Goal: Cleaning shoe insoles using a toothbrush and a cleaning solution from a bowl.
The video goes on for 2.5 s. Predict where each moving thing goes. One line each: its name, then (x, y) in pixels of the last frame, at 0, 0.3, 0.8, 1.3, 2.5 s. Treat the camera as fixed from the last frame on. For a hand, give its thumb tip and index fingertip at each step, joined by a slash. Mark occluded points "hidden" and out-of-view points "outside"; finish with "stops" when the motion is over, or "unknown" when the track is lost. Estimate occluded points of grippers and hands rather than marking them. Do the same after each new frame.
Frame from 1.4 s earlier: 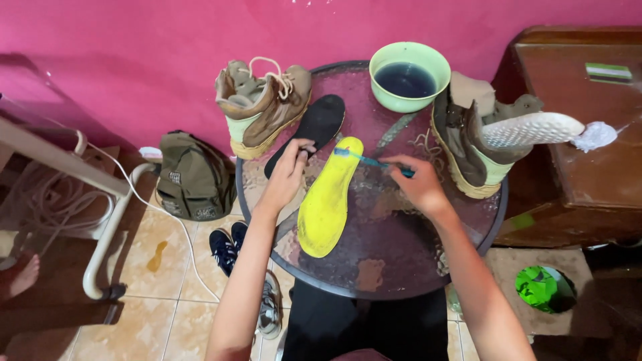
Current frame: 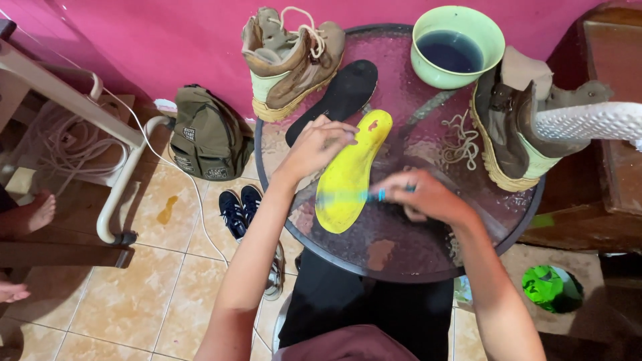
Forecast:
blue toothbrush: (365, 196) (367, 210) (388, 194) (390, 221) (415, 156)
left hand: (351, 139)/(357, 145) (355, 155)/(354, 146) (355, 154)/(354, 146) (355, 153)/(354, 145) (348, 147)/(357, 135)
right hand: (383, 192)/(369, 189) (390, 205)/(379, 207) (416, 198)/(405, 196) (418, 221)/(405, 224) (437, 167)/(430, 160)

